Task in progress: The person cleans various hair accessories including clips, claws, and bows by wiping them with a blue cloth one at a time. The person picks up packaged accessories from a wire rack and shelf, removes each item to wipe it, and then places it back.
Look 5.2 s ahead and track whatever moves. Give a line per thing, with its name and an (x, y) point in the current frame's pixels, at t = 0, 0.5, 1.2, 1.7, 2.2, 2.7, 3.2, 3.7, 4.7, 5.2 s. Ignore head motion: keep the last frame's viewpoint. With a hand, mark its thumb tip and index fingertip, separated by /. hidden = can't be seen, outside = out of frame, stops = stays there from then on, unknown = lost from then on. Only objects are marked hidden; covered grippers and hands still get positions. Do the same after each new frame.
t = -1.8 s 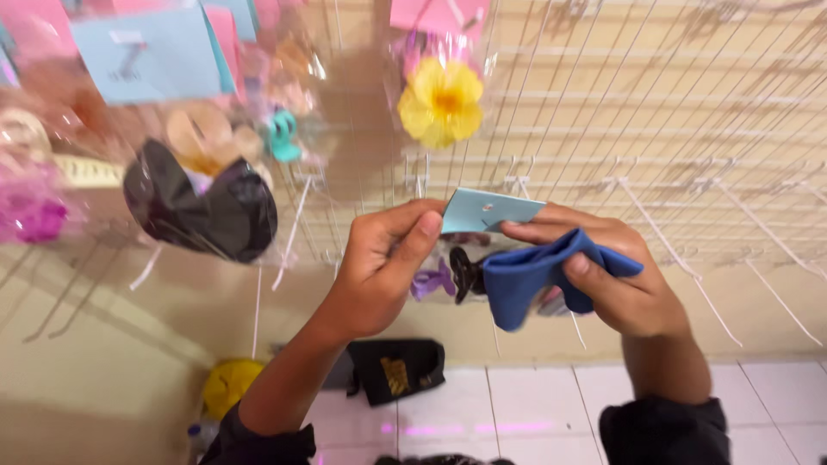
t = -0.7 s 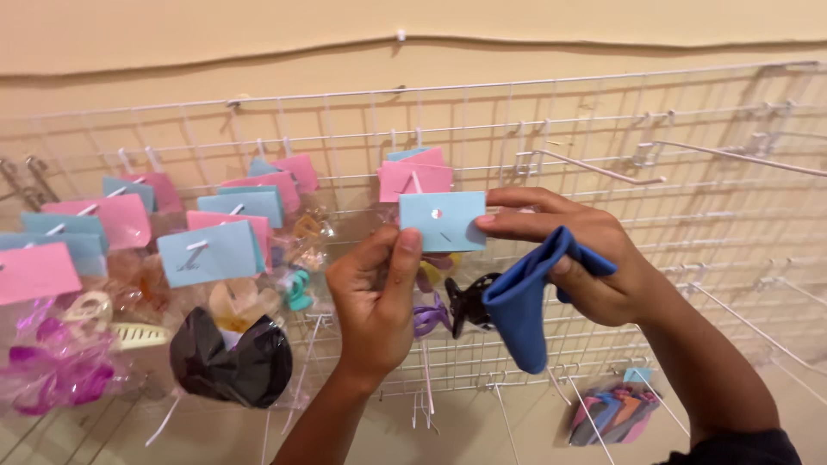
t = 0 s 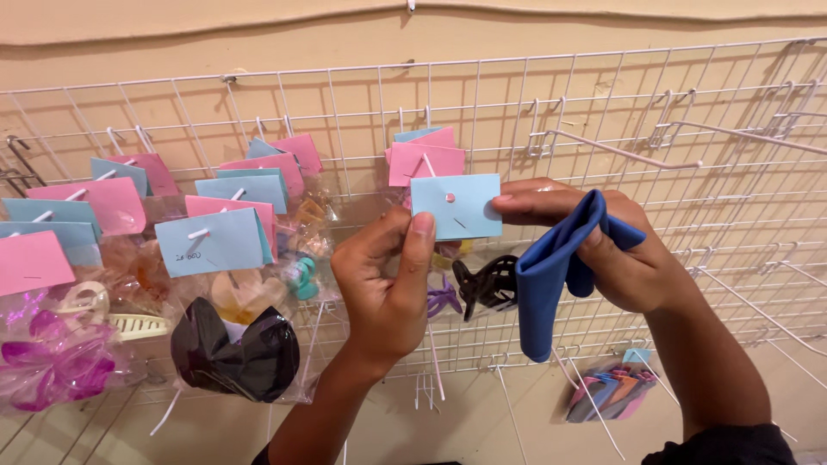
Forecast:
blue cloth: (556, 265) (552, 249) (513, 238) (475, 270) outside outside outside outside outside outside
packet of purple and black hair claws: (459, 258) (465, 244) (446, 237) (414, 208) (414, 208) hidden hidden hidden hidden hidden
left hand: (425, 221)/(445, 223) (432, 210)/(448, 206) (419, 205)/(431, 216) (408, 241)/(370, 209) outside outside outside outside outside outside
right hand: (581, 231)/(512, 211) (587, 200)/(514, 196) (540, 185)/(483, 191) (496, 243)/(461, 224) outside outside outside outside outside outside

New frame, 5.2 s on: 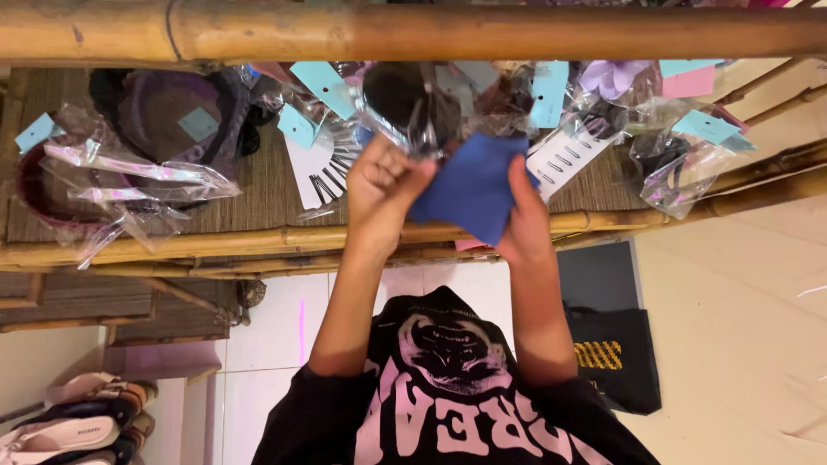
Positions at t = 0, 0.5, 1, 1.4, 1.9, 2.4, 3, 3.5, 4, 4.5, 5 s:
blue cloth: (473, 187) (569, 290) (684, 409) outside outside outside outside outside (753, 448) (761, 428) (720, 438)
packaged black hair bow with blue card: (406, 106) (525, 237) (667, 346) (808, 439) outside (776, 426) outside outside outside outside outside
left hand: (433, 164)/(417, 128) (432, 262)/(486, 212) (619, 286)/(652, 286) (755, 371)/(788, 402) (776, 381)/(816, 401) (773, 378)/(794, 411) (794, 428)/outside (784, 422)/outside (782, 327)/outside (762, 380)/(820, 415) (760, 346)/outside
right hand: (523, 156)/(483, 146) (610, 269)/(577, 244) (717, 408)/(677, 361) outside (781, 405)/outside outside outside outside (695, 460)/(729, 426) (761, 439)/outside (719, 438)/(764, 426)

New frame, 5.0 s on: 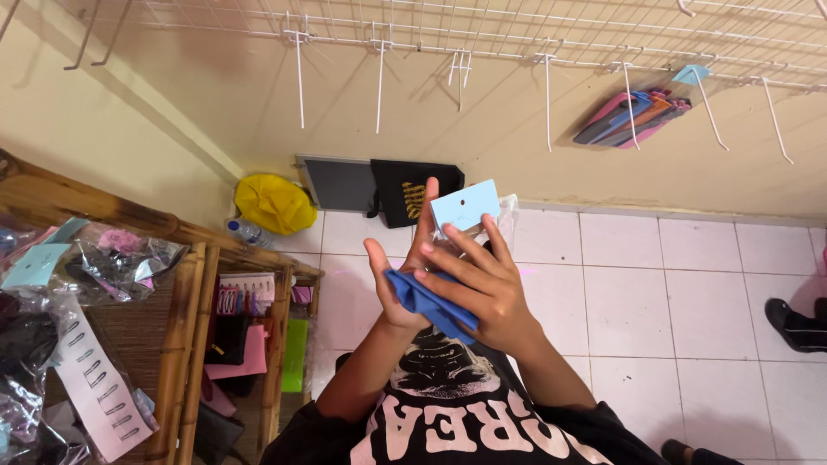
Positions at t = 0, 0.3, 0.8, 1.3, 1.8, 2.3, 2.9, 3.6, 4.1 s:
blue cloth: (429, 302) (508, 236) (462, 229) (465, 249) (467, 288) (459, 271) (472, 239) (458, 243) (583, 220)
packaged black hair bow with blue card: (470, 230) (451, 236) (440, 207) (447, 214) (412, 217) (428, 227) (448, 267) (445, 280) (440, 262)
left hand: (359, 244)/(430, 193) (414, 233)/(455, 211) (372, 217)/(439, 179) (409, 222)/(471, 218) (340, 198)/(366, 152) (378, 207)/(410, 170) (408, 228)/(441, 191) (403, 230)/(436, 199) (380, 223)/(424, 191)
right hand: (434, 295)/(421, 269) (526, 231)/(526, 206) (433, 273)/(410, 245) (445, 281)/(437, 274) (473, 289)/(474, 285) (436, 312)/(419, 299) (481, 260)/(474, 228) (480, 266)/(460, 230) (628, 231)/(602, 198)

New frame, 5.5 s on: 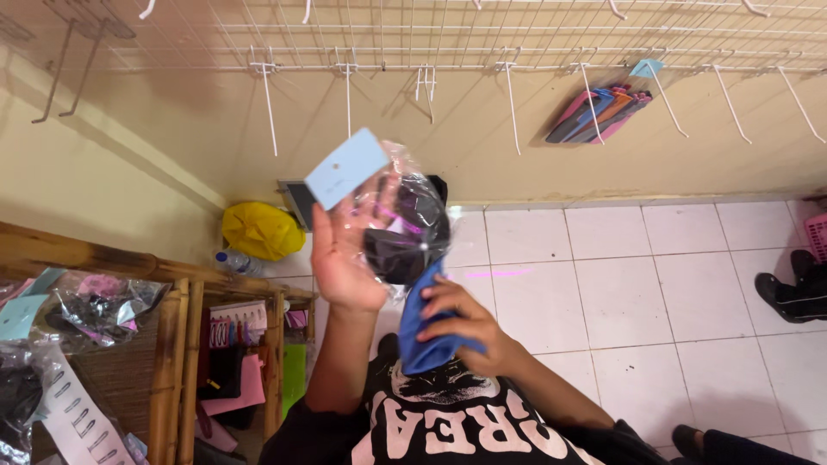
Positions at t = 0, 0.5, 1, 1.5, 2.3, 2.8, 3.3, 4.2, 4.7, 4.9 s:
blue cloth: (429, 329) (478, 286) (454, 306) (574, 246) (526, 262) (484, 260) (413, 271) (406, 244) (420, 225) (406, 227)
packaged black hair bow with blue card: (390, 217) (435, 210) (396, 219) (453, 250) (488, 292) (482, 230) (403, 235) (378, 188) (424, 191) (401, 190)
left hand: (315, 200)/(369, 164) (354, 202)/(380, 170) (347, 215)/(371, 184) (411, 238)/(442, 216) (465, 272)/(504, 257) (464, 273)/(490, 263) (398, 261)/(425, 249) (327, 203)/(376, 172) (367, 245)/(423, 216) (337, 265)/(406, 212)
right hand: (436, 342)/(421, 338) (499, 277)/(471, 255) (461, 302)/(451, 289) (593, 243)/(591, 231) (520, 264)/(531, 220) (473, 287)/(461, 252) (406, 305)/(391, 265) (410, 277)/(381, 257) (407, 261)/(388, 223) (404, 262)/(380, 225)

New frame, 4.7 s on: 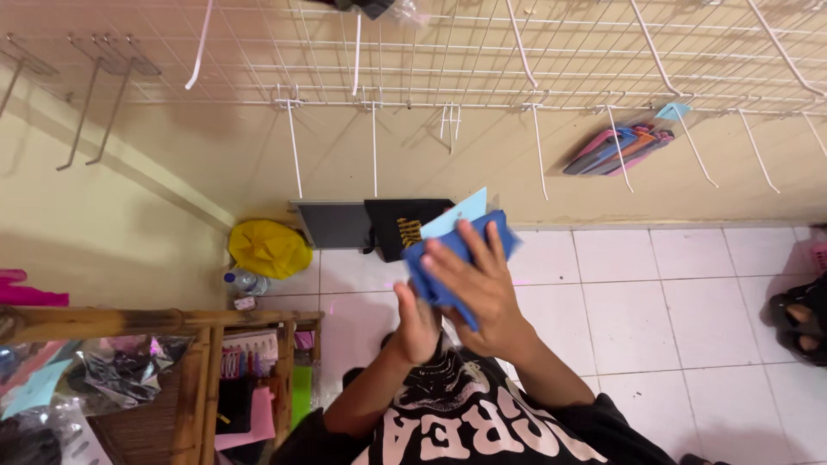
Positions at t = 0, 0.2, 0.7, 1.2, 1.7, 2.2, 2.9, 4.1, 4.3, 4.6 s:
blue cloth: (455, 265) (439, 265) (463, 269) (615, 277) (533, 287) (490, 262) (481, 237) (537, 288) (526, 247) (571, 185)
packaged black hair bow with blue card: (452, 226) (433, 226) (465, 229) (523, 264) (533, 237) (488, 208) (457, 216) (456, 261) (450, 257) (461, 244)
left hand: (395, 278)/(449, 249) (369, 301)/(435, 247) (380, 278)/(467, 253) (491, 246)/(525, 236) (499, 222)/(547, 224) (439, 216)/(489, 201) (414, 223)/(445, 203) (397, 229)/(454, 208) (398, 225)/(447, 215) (407, 232)/(451, 208)
right hand: (439, 299)/(423, 262) (435, 299)/(415, 263) (442, 305)/(429, 285) (640, 298)/(634, 246) (516, 325)/(519, 280) (477, 302)/(467, 263) (464, 271)/(459, 229) (576, 276)/(537, 226) (556, 214)/(524, 216) (584, 191)/(565, 173)

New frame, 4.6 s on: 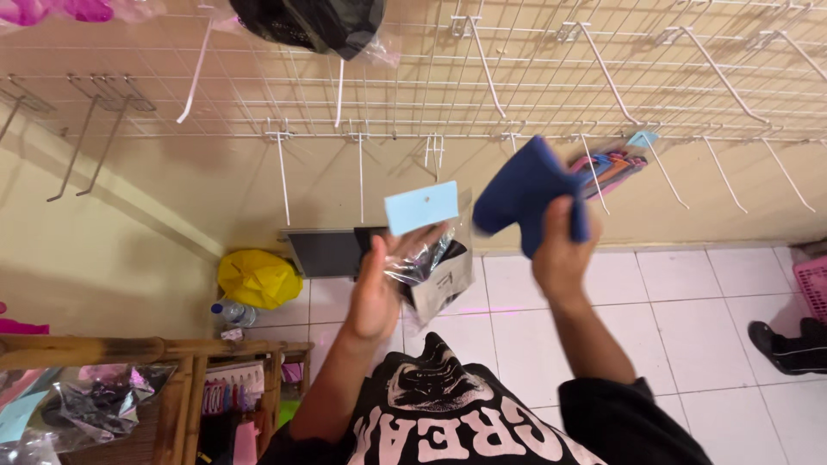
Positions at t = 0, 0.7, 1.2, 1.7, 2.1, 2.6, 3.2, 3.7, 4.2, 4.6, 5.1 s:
blue cloth: (530, 194) (451, 274) (496, 257) (498, 343) (493, 318) (514, 308) (492, 298) (515, 248) (465, 335) (478, 292) (478, 303)
packaged black hair bow with blue card: (426, 253) (450, 232) (479, 295) (405, 237) (429, 256) (450, 292) (436, 245) (457, 261) (407, 231) (464, 220) (398, 228)
left hand: (372, 243)/(416, 220) (373, 286)/(437, 232) (465, 284)/(473, 241) (319, 236)/(359, 227) (297, 283)/(368, 228) (420, 306)/(431, 257) (348, 229)/(420, 207) (424, 256)/(455, 240) (355, 231)/(395, 202) (385, 233)/(379, 198) (355, 234)/(383, 199)
right hand: (541, 198)/(525, 182) (430, 315)/(413, 286) (500, 276)/(495, 231) (527, 329)/(500, 337) (541, 305)/(500, 295) (536, 293)/(508, 291) (531, 275)/(495, 265) (529, 259)/(520, 226) (488, 303)/(462, 291) (515, 288)/(484, 267) (482, 298)/(480, 271)

